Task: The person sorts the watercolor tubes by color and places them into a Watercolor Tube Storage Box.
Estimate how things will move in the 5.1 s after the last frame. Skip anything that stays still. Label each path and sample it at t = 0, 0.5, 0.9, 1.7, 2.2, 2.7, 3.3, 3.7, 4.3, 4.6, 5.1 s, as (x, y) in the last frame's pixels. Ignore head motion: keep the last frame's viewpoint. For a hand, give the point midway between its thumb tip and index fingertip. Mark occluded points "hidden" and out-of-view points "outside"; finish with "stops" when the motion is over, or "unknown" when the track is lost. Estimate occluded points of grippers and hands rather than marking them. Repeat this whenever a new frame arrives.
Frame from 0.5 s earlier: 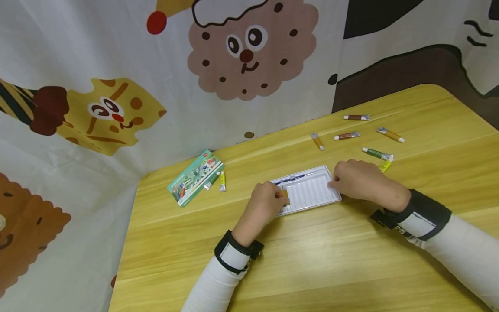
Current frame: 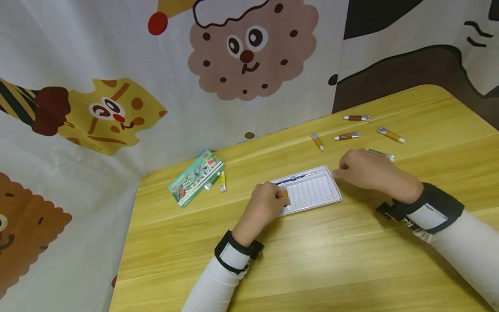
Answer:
ochre paint tube: (391, 135) (389, 133) (390, 134) (336, 139) (304, 167) (298, 176) (289, 177) (289, 193) (289, 197) stops
left hand: (289, 206) (289, 206) (289, 206) (280, 171) (298, 177) (302, 181) (295, 179) (294, 190) (291, 197) (290, 200) (287, 201)
right hand: (342, 176) (404, 136) (405, 142) (345, 148) (316, 176) (307, 187) (316, 178) (338, 186) stops

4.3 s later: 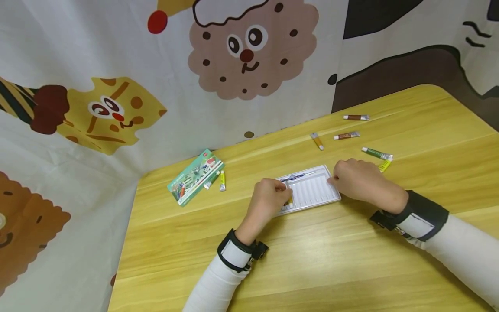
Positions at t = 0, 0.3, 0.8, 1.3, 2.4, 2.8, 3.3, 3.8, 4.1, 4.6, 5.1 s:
golden yellow paint tube: (317, 141) (317, 141) (317, 141) (317, 141) (317, 141) (317, 141) (317, 141) (317, 141) (315, 139) (313, 141) (302, 152)
left hand: (290, 196) (289, 199) (287, 200) (290, 204) (291, 205) (291, 206) (291, 205) (291, 205) (291, 205) (289, 203) (288, 177)
right hand: (337, 185) (337, 185) (338, 186) (338, 186) (338, 186) (338, 186) (332, 165) (326, 146) (323, 145) (324, 147) (310, 160)

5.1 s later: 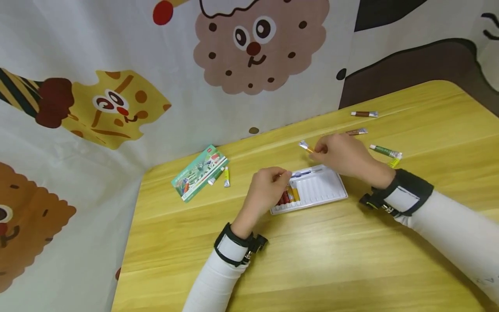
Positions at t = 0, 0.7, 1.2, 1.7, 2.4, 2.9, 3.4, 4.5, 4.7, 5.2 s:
golden yellow paint tube: (309, 149) (299, 165) (298, 174) (300, 192) stops
left hand: (295, 175) (304, 169) (303, 175) (303, 188) (300, 194) (299, 195) (300, 198) (298, 195) (299, 196) (277, 172)
right hand: (317, 158) (306, 175) (336, 169) (344, 183) stops

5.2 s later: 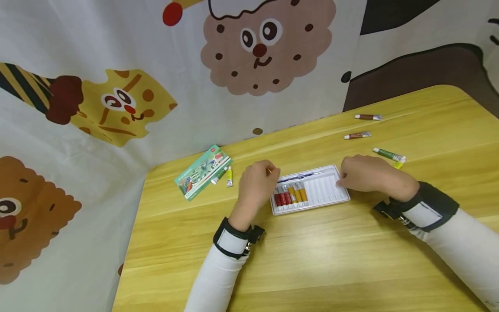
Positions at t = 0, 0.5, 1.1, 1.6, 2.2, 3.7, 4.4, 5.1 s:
lemon yellow paint tube: (229, 176) (231, 175) (233, 175) (254, 163) (298, 180) (308, 185) (308, 191) (308, 191)
left hand: (281, 172) (237, 169) (233, 181) (253, 171) (298, 188) (268, 199) stops
right hand: (345, 187) (346, 187) (346, 187) (332, 164) (307, 183) (311, 189) (310, 195) (312, 199)

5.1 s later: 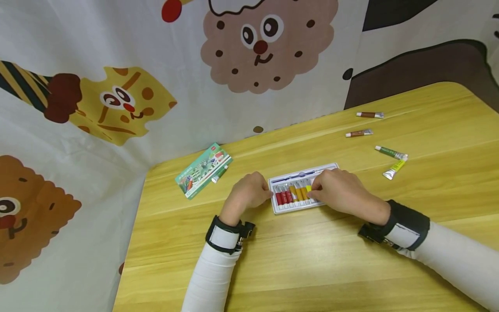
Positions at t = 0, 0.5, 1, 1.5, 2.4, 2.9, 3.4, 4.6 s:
lime green paint tube: (395, 168) (395, 168) (395, 168) (395, 168) (395, 168) (395, 168) (393, 169) (338, 161)
right hand: (313, 198) (312, 196) (311, 197) (313, 199) (350, 162) (397, 172) (400, 175) (341, 166)

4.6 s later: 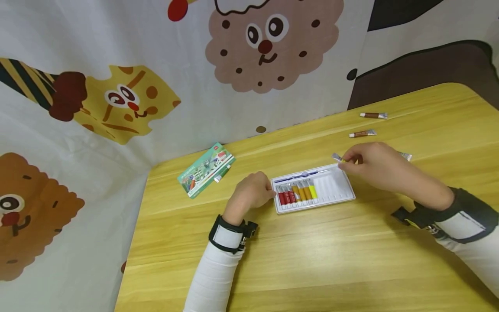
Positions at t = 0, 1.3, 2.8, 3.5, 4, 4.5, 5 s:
lime green paint tube: (343, 161) (319, 187) stops
left hand: (275, 198) (275, 196) (275, 197) (275, 197) (269, 191) (225, 175) (222, 178)
right hand: (345, 166) (319, 189) (323, 194) stops

